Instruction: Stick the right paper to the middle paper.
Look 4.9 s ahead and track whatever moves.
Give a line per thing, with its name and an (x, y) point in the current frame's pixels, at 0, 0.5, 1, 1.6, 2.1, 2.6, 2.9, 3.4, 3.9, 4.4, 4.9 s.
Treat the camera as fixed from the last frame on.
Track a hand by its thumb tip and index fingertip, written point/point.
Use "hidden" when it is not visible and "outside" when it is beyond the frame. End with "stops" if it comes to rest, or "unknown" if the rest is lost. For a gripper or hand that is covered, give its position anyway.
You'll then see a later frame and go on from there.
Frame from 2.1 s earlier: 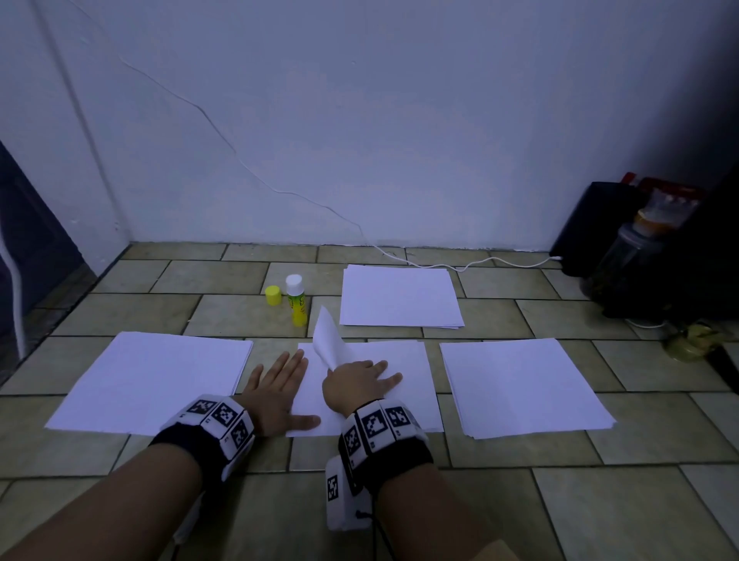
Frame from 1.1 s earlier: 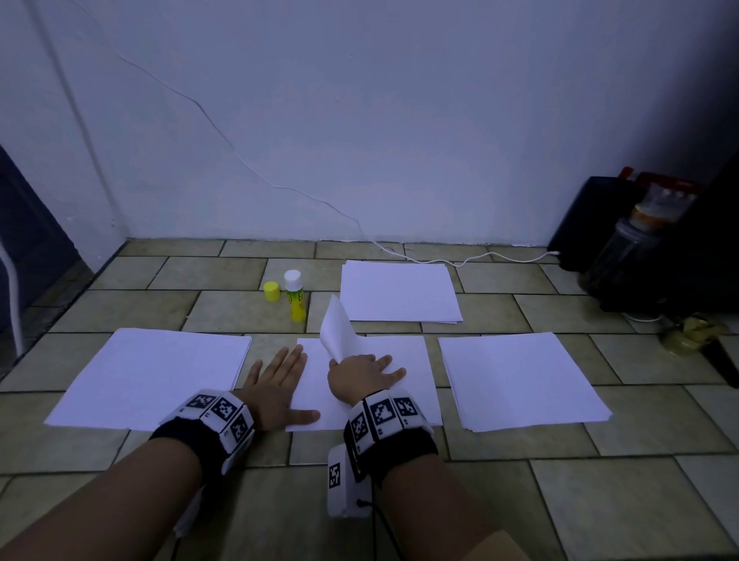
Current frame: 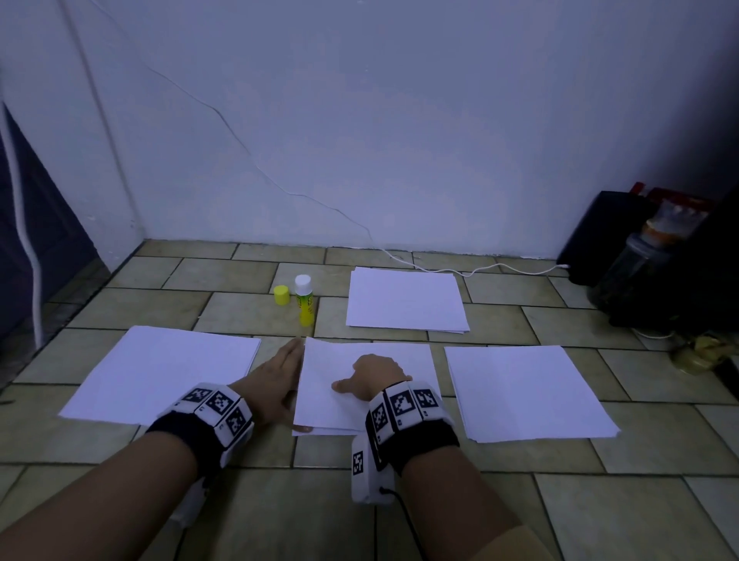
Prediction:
white paper sheet: (367, 379) (366, 385) (366, 387) (370, 387) (369, 388) (366, 388) (361, 390) (354, 425) (354, 414) (356, 413) (354, 397)
left hand: (317, 428)/(306, 335) (295, 427)/(311, 356) (322, 420)/(314, 354) (318, 428)/(312, 346) (310, 436)/(313, 348) (309, 438)/(311, 348) (304, 440)/(307, 356) (323, 398)/(324, 382) (321, 410)/(303, 351) (329, 394)/(296, 366) (315, 412)/(312, 370)
right hand: (331, 383)/(362, 370) (338, 392)/(360, 373) (353, 394)/(362, 363) (339, 412)/(366, 367) (340, 427)/(366, 370) (376, 427)/(386, 348) (374, 430)/(398, 352) (320, 415)/(336, 373) (321, 419)/(320, 351) (359, 392)/(379, 343) (309, 417)/(327, 374)

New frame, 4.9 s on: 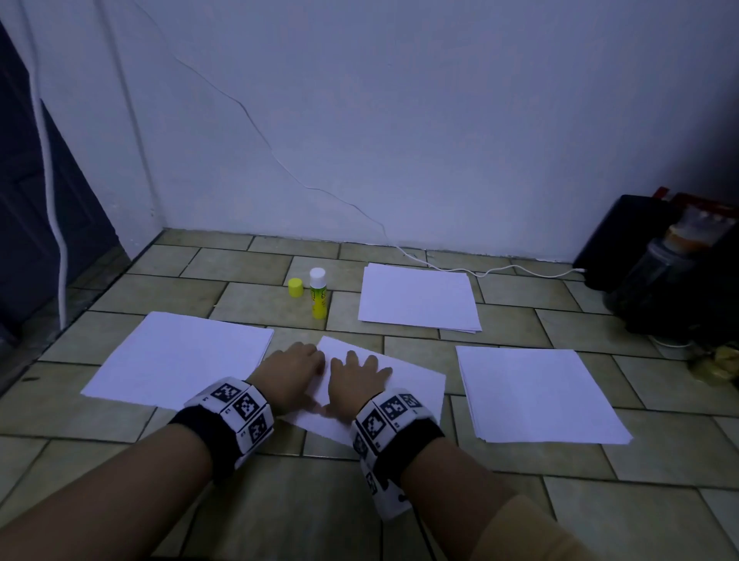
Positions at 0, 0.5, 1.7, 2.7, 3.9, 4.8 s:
white paper sheet: (364, 391) (365, 382) (359, 401) (360, 379) (367, 381) (372, 376)
left hand: (326, 403)/(323, 362) (336, 424)/(310, 346) (339, 391)/(327, 341) (346, 411)/(321, 348) (322, 445)/(315, 344) (320, 445)/(316, 343)
right hand: (319, 408)/(338, 367) (348, 385)/(345, 342) (335, 383)/(339, 343) (342, 405)/(339, 347) (422, 420)/(404, 325) (407, 372)/(402, 325)

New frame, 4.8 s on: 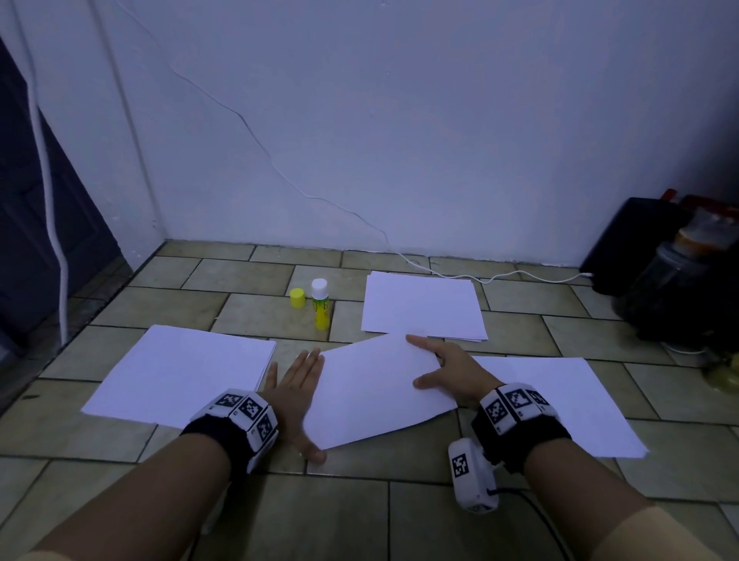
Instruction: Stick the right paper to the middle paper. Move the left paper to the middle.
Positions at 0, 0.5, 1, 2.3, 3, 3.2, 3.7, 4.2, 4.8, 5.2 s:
white paper sheet: (376, 390) (428, 313) (421, 297) (421, 305) stops
white paper sheet: (184, 375) (184, 375) (184, 375) (184, 375) (184, 375) (184, 375) (180, 378) (255, 368) (344, 402) (344, 400)
left hand: (324, 461)/(319, 355) (334, 456)/(320, 356) (334, 467)/(320, 356) (325, 462)/(319, 356) (325, 444)/(317, 354) (302, 385)/(300, 331) (236, 412)/(211, 351) (294, 374)/(289, 354) (371, 441)/(367, 386) (364, 441)/(372, 377)
right hand: (413, 384)/(406, 335) (468, 319)/(461, 278) (457, 300)/(450, 274) (454, 327)/(473, 303) (470, 462)/(503, 372) (468, 470)/(501, 373) (467, 470)/(500, 375) (465, 453)/(496, 367) (464, 384)/(495, 389) (451, 321)/(494, 341)

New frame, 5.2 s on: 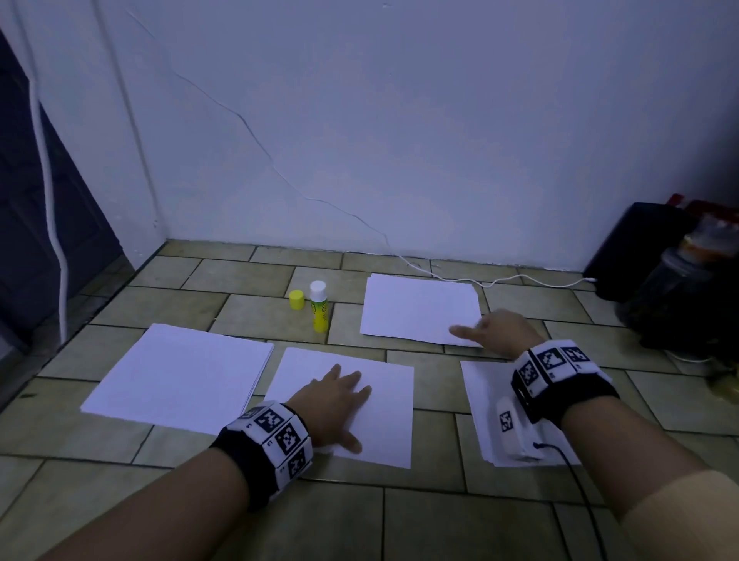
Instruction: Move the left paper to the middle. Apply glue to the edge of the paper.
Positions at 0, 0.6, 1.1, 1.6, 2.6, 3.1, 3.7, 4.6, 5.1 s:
white paper sheet: (341, 404) (341, 402) (347, 400) (353, 402) (344, 418) (359, 414) (359, 414) (356, 419) (356, 421)
yellow glue stick: (319, 307) (315, 308) (400, 322) (396, 333) (451, 351) (374, 332) (392, 364) (429, 337) (396, 341)
left hand: (360, 446)/(369, 380) (363, 449)/(365, 394) (378, 426)/(373, 375) (386, 417)/(373, 368) (333, 414)/(337, 383) (355, 426)/(344, 382) (359, 424)/(342, 383) (359, 421)/(371, 378) (361, 429)/(368, 379)
right hand: (450, 325)/(493, 347) (311, 316)/(328, 316) (386, 325)/(397, 313) (388, 344)/(390, 329) (443, 351)/(448, 329) (366, 342)/(371, 329) (389, 378)/(391, 368) (423, 342)/(428, 336) (391, 350)/(398, 342)

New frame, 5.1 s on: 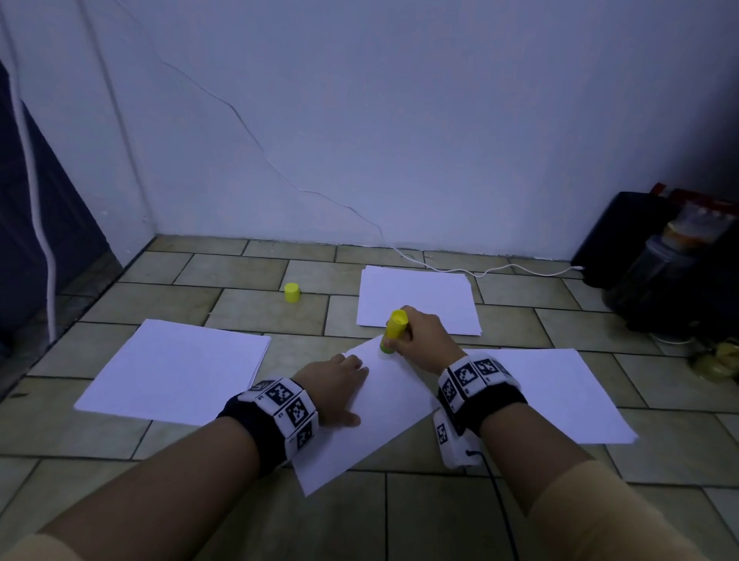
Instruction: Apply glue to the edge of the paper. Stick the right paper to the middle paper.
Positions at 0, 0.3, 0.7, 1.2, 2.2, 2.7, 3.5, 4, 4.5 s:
white paper sheet: (356, 409) (356, 410) (349, 416) (355, 409) (357, 408) (357, 414) (377, 394) stops
yellow glue stick: (394, 331) (425, 362) (448, 359) (390, 329) (427, 386) (445, 319) (315, 302) stops
left hand: (361, 417)/(366, 369) (361, 416)/(364, 369) (338, 386)/(355, 363) (350, 398)/(344, 371) (341, 399)/(344, 353) (324, 393)/(341, 353) (342, 399)/(319, 352) (324, 410)/(322, 351) (330, 414)/(325, 355)
right hand: (388, 339)/(395, 332) (419, 370)/(425, 363) (438, 363)/(452, 360) (380, 330)/(394, 325) (422, 397)/(424, 382) (445, 331)/(452, 318) (315, 312)/(321, 292) (317, 310)/(343, 284) (461, 362)/(470, 340)

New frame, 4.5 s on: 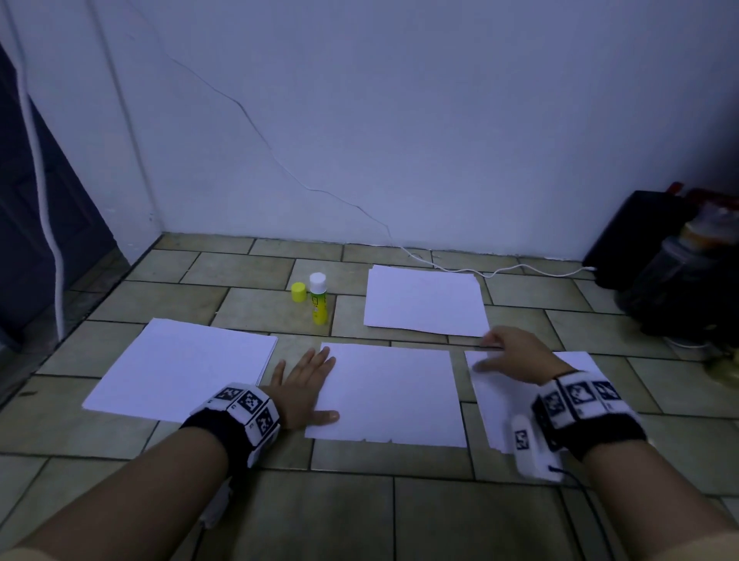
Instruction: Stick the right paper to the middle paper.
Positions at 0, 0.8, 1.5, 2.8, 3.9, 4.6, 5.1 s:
white paper sheet: (543, 399) (551, 380) (385, 374) (386, 373) (387, 373) (389, 389) (389, 393)
left hand: (336, 416)/(332, 356) (341, 427)/(330, 357) (354, 435)/(332, 355) (355, 439)/(332, 355) (343, 429)/(328, 356) (355, 435)/(326, 355) (325, 438)/(314, 340)
right hand: (470, 365)/(479, 343) (534, 375)/(530, 355) (367, 396)/(382, 357) (357, 378)/(390, 361) (349, 386)/(389, 361) (343, 407)/(357, 370) (330, 408)/(356, 370)

